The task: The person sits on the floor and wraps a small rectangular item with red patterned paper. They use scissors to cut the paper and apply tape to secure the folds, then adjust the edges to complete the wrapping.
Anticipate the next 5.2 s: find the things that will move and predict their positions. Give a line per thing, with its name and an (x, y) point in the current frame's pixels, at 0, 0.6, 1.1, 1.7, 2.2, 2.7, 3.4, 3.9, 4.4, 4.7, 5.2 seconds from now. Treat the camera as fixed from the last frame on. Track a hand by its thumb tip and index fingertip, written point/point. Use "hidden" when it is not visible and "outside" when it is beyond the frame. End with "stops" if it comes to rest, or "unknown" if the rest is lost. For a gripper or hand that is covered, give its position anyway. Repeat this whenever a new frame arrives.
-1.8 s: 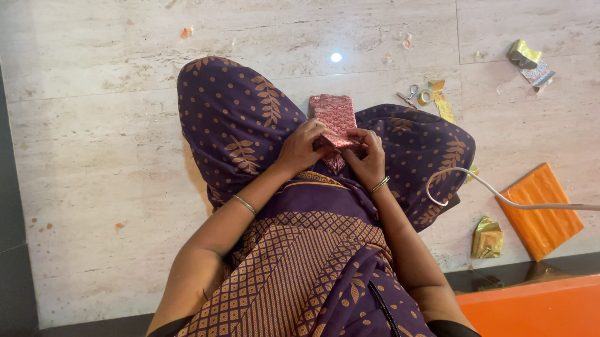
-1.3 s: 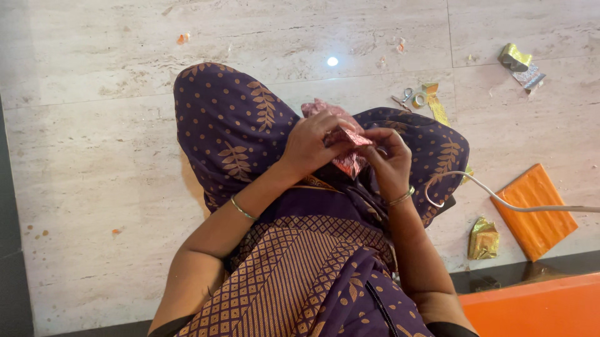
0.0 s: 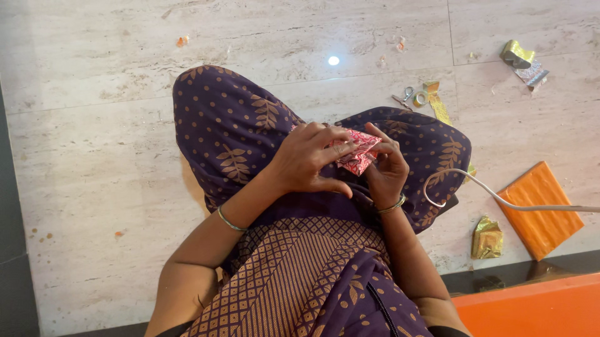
red patterned paper-wrapped package: (354, 151) (348, 151) (348, 149) (341, 149) (339, 149) (337, 148) (339, 147) (338, 161) (344, 163) (343, 161) (343, 151)
left hand: (348, 185)/(352, 146) (330, 153)/(332, 141) (342, 148)/(340, 139) (335, 134)/(336, 130) (331, 136)/(343, 127) (327, 137)/(332, 133) (330, 131)/(326, 128) (345, 150)/(342, 146) (343, 181)/(358, 156) (338, 171)/(357, 148) (339, 155)/(338, 137)
right hand: (358, 154)/(368, 144) (353, 156)/(363, 149) (350, 161)/(356, 151) (345, 168)/(346, 156) (343, 167)/(345, 155) (343, 166)/(345, 154) (346, 175)/(350, 157) (361, 149)/(370, 134) (382, 143)/(373, 146) (367, 145)/(371, 144) (363, 158)/(361, 151)

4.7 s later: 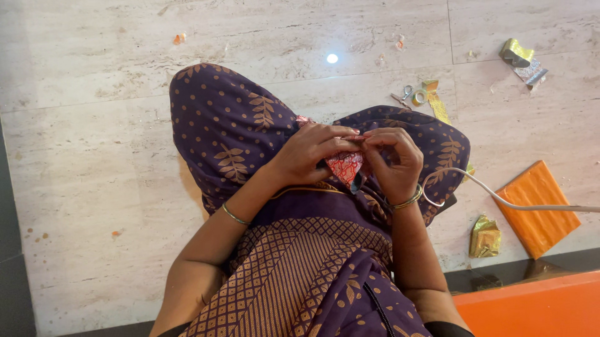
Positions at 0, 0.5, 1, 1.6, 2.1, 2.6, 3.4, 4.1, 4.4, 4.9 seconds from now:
red patterned paper-wrapped package: (342, 159) (342, 149) (342, 149) (341, 149) (322, 146) (333, 109) (336, 73) (344, 63) (340, 63) (338, 70)
left hand: (337, 169)/(356, 146) (338, 153)/(337, 135) (335, 151)/(336, 137) (337, 162)/(332, 149) (335, 168)/(331, 145) (348, 150)/(345, 130) (338, 95)/(338, 89) (333, 98)/(333, 97) (330, 101)/(331, 101) (328, 109)/(330, 96)
right hand: (366, 143)/(370, 141) (363, 156)/(360, 148) (365, 160)/(351, 146) (352, 157)/(352, 152) (345, 156)/(352, 152) (357, 134)/(362, 132) (346, 94)/(350, 92) (340, 100)/(342, 98) (339, 106)/(340, 103) (337, 109)/(359, 86)

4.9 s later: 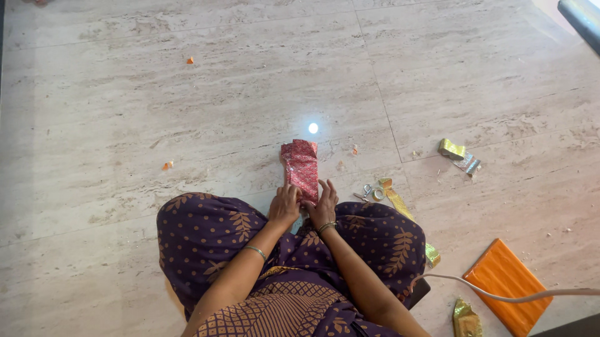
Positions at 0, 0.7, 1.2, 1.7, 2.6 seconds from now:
left hand: (297, 203)/(297, 192) (294, 196)/(288, 180) (295, 198)/(289, 181) (296, 197)/(293, 191) (298, 193)/(297, 191)
right hand: (305, 202)/(320, 182) (301, 198)/(318, 176) (303, 197)/(317, 178) (310, 198)/(310, 193) (305, 200)/(305, 196)

